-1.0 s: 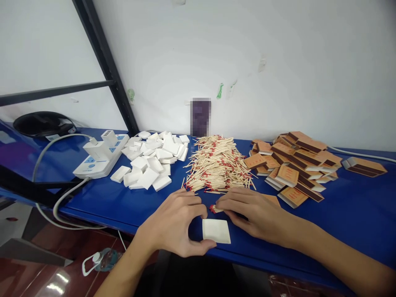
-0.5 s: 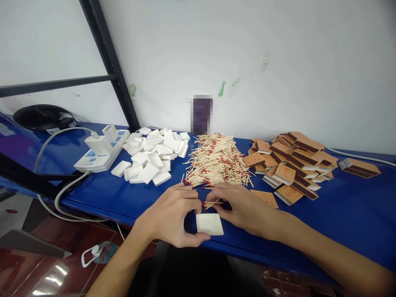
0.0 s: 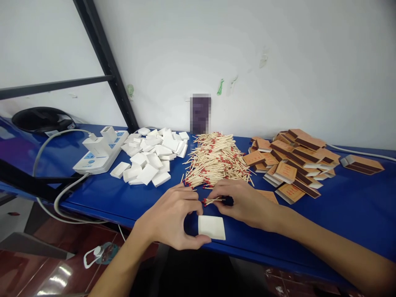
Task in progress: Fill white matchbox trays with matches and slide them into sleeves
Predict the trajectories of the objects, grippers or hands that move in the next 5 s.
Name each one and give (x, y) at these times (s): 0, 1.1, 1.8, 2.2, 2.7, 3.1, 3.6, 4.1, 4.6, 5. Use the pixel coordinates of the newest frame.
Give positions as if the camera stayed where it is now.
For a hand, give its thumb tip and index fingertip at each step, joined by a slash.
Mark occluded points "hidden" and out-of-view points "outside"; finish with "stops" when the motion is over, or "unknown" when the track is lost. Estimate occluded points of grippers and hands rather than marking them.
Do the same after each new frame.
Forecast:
bunch of red-tipped matches: (213, 200) (209, 226) (211, 226) (211, 225) (212, 224) stops
left hand: (207, 240)/(198, 221) (211, 236)/(199, 221) (213, 236)/(203, 218) (212, 237)/(204, 216) (212, 237)/(206, 216) (211, 238)/(205, 217) (212, 239)/(208, 218) (211, 237)/(206, 222) stops
right hand: (216, 200)/(210, 205) (215, 228)/(209, 238) (224, 223)/(220, 228) (218, 222)/(222, 228) (219, 219)/(222, 223) (220, 217)/(223, 223) (224, 221)/(228, 226) (223, 216)/(225, 221) (223, 206)/(218, 209) (223, 204)/(222, 209)

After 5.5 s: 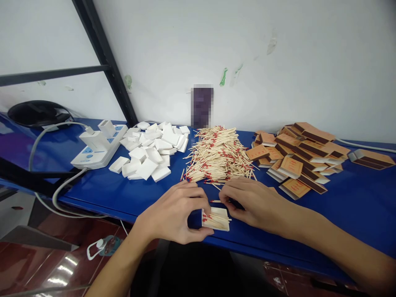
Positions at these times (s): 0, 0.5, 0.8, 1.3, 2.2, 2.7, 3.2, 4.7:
right hand: (230, 200)/(228, 206) (227, 199)/(228, 206) (227, 198)/(225, 204) (226, 199)/(224, 203) (229, 201)/(226, 205) (230, 200)/(225, 205) (234, 198)/(231, 202) (220, 210)/(217, 213)

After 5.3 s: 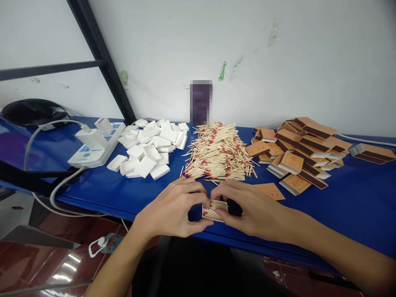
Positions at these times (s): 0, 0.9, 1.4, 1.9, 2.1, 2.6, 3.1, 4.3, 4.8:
right hand: (218, 209)/(217, 210) (222, 207)/(217, 208) (223, 210)/(216, 207) (223, 202)/(215, 205) (226, 203)/(216, 205) (222, 203)/(215, 203) (219, 221)/(219, 217) (229, 210)/(231, 216) (223, 218)/(226, 220)

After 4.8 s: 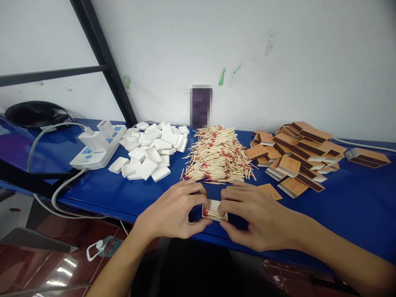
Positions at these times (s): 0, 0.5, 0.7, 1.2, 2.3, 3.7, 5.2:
left hand: (211, 220)/(208, 214) (212, 227)/(208, 216) (209, 207)/(204, 201) (201, 191)/(188, 202) (194, 198)/(206, 203) (207, 227)/(211, 210) (195, 209)/(192, 205)
right hand: (223, 219)/(226, 221) (226, 187)/(222, 189) (226, 187)/(221, 188) (222, 189)/(214, 189) (222, 194)/(209, 193) (220, 196)/(209, 197) (226, 188)/(220, 189)

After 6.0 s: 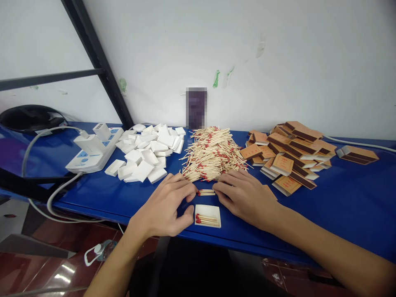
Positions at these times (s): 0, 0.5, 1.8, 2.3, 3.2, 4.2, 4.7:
left hand: (189, 208)/(188, 206) (189, 206)/(188, 205) (183, 187)/(185, 190) (187, 188)/(189, 193) (178, 187)/(188, 190) (181, 191)/(189, 196) (183, 191)/(189, 197)
right hand: (217, 189)/(216, 193) (219, 191)/(213, 193) (230, 188)/(224, 191) (217, 191)/(211, 193) (213, 187)/(206, 190) (218, 185)/(221, 194) (218, 187)/(213, 191)

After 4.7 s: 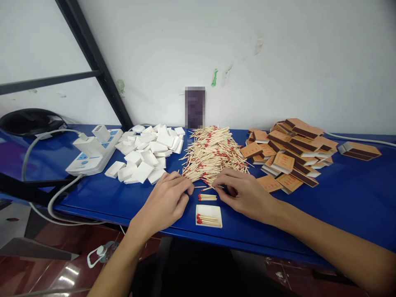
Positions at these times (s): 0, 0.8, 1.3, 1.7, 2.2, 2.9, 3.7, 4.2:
left hand: (183, 192)/(189, 197) (188, 196)/(200, 194) (195, 200)/(208, 191) (197, 199)/(207, 194) (191, 188)/(194, 196) (188, 192)/(190, 198) (190, 196)/(196, 201) (191, 196)/(195, 201)
right hand: (218, 186)/(214, 190) (216, 184)/(212, 189) (213, 183)/(212, 188) (219, 184)/(213, 187) (216, 185)/(210, 188) (222, 185)/(216, 187) (214, 189)/(208, 191) (216, 190)/(203, 192)

